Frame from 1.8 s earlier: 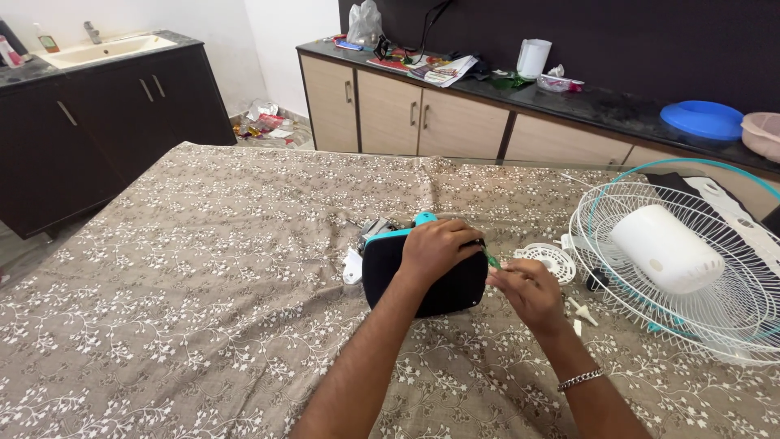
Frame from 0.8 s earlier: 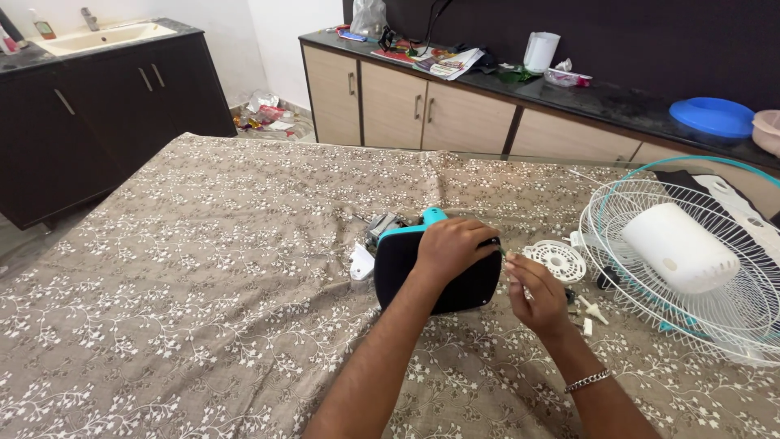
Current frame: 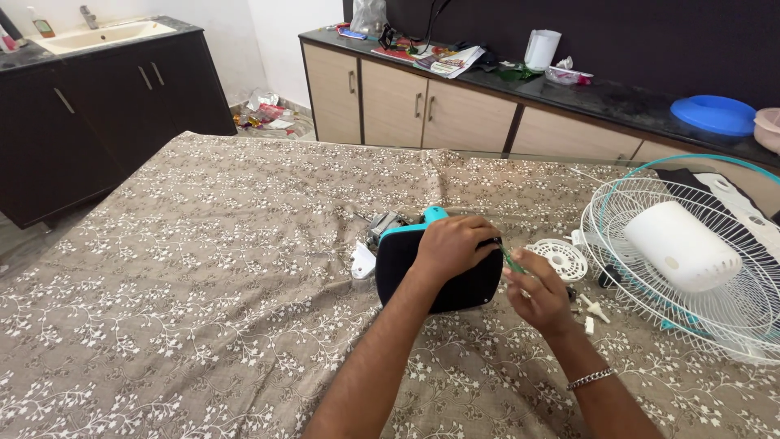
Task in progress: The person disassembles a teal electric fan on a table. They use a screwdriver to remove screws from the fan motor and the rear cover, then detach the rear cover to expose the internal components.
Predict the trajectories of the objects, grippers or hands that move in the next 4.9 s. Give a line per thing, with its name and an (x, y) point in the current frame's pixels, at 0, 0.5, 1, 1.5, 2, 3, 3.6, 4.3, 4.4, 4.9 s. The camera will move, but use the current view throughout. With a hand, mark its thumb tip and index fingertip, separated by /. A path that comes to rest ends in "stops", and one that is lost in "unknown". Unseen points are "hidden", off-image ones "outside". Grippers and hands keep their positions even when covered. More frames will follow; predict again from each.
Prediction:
teal fan body with black base: (435, 270) (436, 270) (437, 269) (438, 268) (441, 267) (441, 267) (448, 266) (436, 219) (431, 219) (441, 225)
green-handled screwdriver: (512, 262) (509, 263) (544, 256) (545, 276) (550, 297) (548, 307) (542, 303) (529, 266) (507, 268) (465, 290)
small silver screw: hidden hidden hidden hidden (395, 308) (395, 308) (395, 308) (429, 284) stops
small silver screw: (485, 300) (485, 300) (485, 300) (485, 300) (485, 300) (485, 300) (485, 300) (501, 209) (495, 206) (506, 221)
left hand: (495, 247)/(495, 234) (492, 249)/(496, 235) (494, 244)/(499, 239) (500, 244)/(489, 237) (519, 300)/(515, 295) (495, 283)/(485, 286) (414, 275)/(405, 259) (413, 251)/(417, 248) (410, 261)/(413, 254) (419, 262)/(413, 255)
right hand: (508, 278)/(509, 272) (496, 281)/(500, 273) (546, 259)/(550, 245) (530, 276)/(530, 273) (532, 296)/(526, 286) (536, 312)/(530, 302) (537, 309)/(528, 290) (524, 268)/(511, 259) (501, 268)/(490, 259) (453, 292)/(458, 285)

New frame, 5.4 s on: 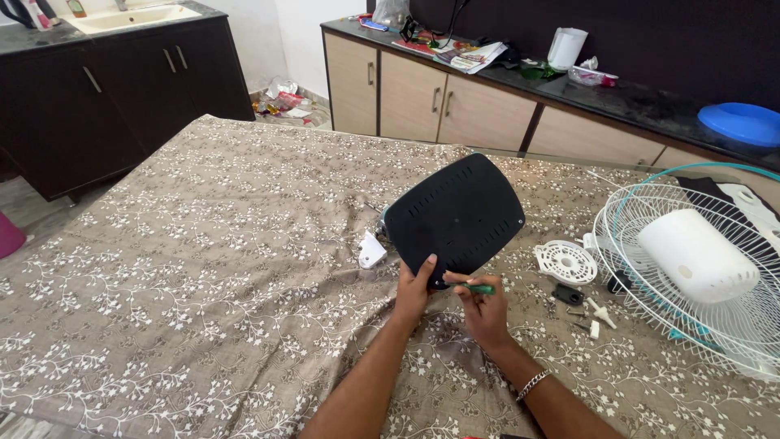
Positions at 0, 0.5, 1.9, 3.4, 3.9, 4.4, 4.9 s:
green-handled screwdriver: (474, 288) (467, 294) (454, 293) (448, 293) (452, 292) (454, 293) (447, 294)
small silver screw: (520, 221) (520, 224) (523, 232) stops
right hand: (459, 290)/(470, 283) (448, 294)/(461, 288) (445, 301)/(450, 287) (441, 308)/(445, 297) stops

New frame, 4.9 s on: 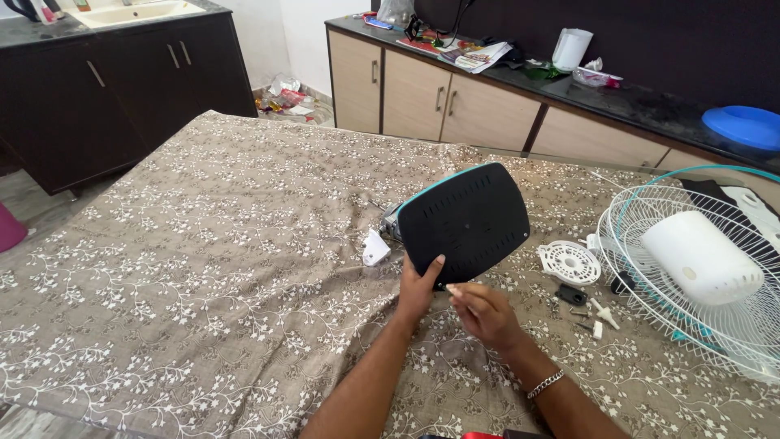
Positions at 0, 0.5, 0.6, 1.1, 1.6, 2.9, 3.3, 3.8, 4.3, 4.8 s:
teal fan body with black base: (463, 226) (464, 224) (465, 225) (465, 226) (463, 223) (470, 226) (474, 231) (477, 237) (457, 238) (455, 236)
green-handled screwdriver: (452, 290) (453, 288) (460, 293) (452, 288) (453, 286) (457, 289) (452, 290) (457, 292) (547, 302) (557, 323)
small silver screw: (525, 234) (525, 233) (527, 233) (526, 235) (526, 232) (530, 241) (528, 250) (523, 260) (504, 269) (503, 267)
left hand: (441, 255)/(427, 242) (441, 255)/(428, 241) (441, 255)/(427, 240) (441, 254)/(428, 240) (440, 253)/(428, 240) (445, 259)/(432, 242) (449, 261)/(435, 241) (448, 262)/(436, 246) (413, 246)/(400, 239) (414, 245)/(403, 238)
right hand: (450, 304)/(453, 293) (456, 301)/(456, 293) (454, 308)/(457, 301) (451, 303)/(453, 292) (459, 299)/(456, 286) (443, 288)/(458, 295) (442, 293)/(456, 293) (445, 303)/(452, 285) (529, 316)/(528, 308) (538, 332)/(535, 327)

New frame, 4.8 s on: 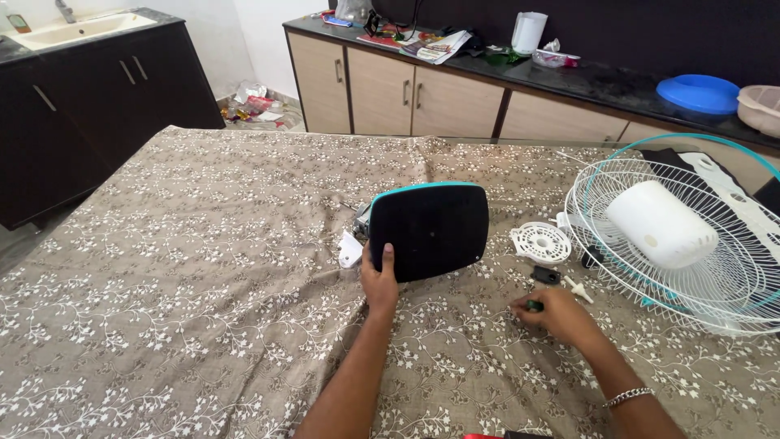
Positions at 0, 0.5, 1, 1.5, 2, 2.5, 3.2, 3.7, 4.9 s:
teal fan body with black base: (428, 232) (416, 227) (412, 229) stops
green-handled screwdriver: (534, 305) (499, 254) (480, 258) (501, 245) (504, 264) (503, 266) (490, 270) (480, 272) (474, 266)
small silver screw: (477, 257) (471, 256) (458, 269) (460, 255) stops
left hand: (388, 245)/(378, 239) (369, 240)/(362, 240) (434, 258)/(432, 253) (443, 256)/(436, 247) (450, 258)/(442, 249) stops
right hand: (517, 316)/(514, 312) (482, 251)/(486, 241) (466, 249)/(459, 253) (497, 243)/(493, 247) (491, 257)/(501, 257) (485, 259)/(500, 263) (473, 266)/(492, 258) (469, 273)/(478, 258) (464, 277)/(469, 269)

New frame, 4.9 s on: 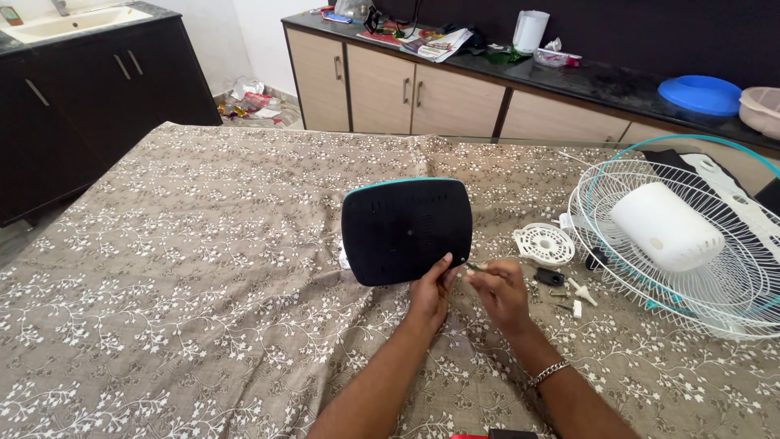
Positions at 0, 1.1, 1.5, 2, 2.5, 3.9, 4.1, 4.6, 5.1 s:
right hand: (466, 280)/(472, 272) (475, 280)/(478, 270) (475, 278)/(481, 269) (478, 275)/(483, 265) (477, 276)/(481, 263) (477, 279)/(478, 263) (482, 281)/(483, 271) (483, 277)/(488, 261) (480, 275)/(484, 263)

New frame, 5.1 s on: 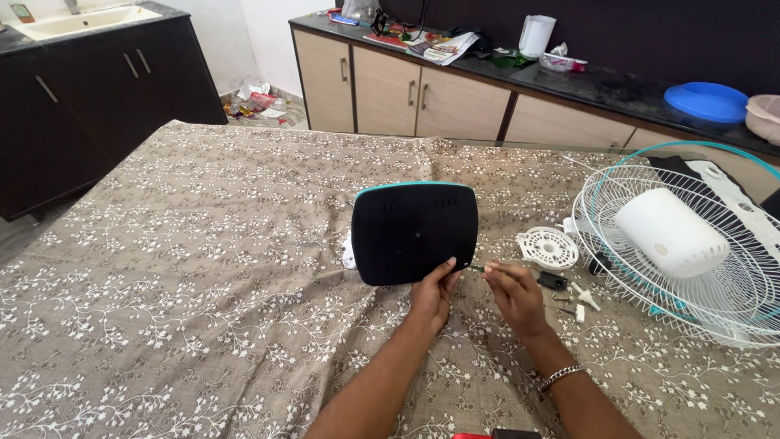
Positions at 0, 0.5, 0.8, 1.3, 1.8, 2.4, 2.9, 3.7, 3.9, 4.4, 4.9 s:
green-handled screwdriver: (483, 270) (474, 273) (480, 278) (484, 277) (484, 282) (493, 270) (468, 260) (464, 261) (464, 261) (462, 267) (512, 265)
left hand: (452, 261)/(449, 258) (451, 260)/(444, 254) (450, 259)/(441, 253) (448, 258)/(442, 254) (448, 260)/(443, 254) (450, 260)/(442, 254) (451, 261)/(445, 254) (418, 252)/(436, 253) (419, 253)/(436, 254) (428, 254)/(438, 256) (416, 251)/(457, 258)
right hand: (482, 278)/(486, 266) (481, 289)/(477, 275) (473, 292)/(473, 280) (470, 287)/(473, 275) (480, 292)/(479, 273) (488, 278)/(486, 283) (464, 264)/(469, 273) (456, 270)/(473, 270) (462, 267)/(468, 270) (458, 280)/(469, 263) (502, 268)/(505, 265)

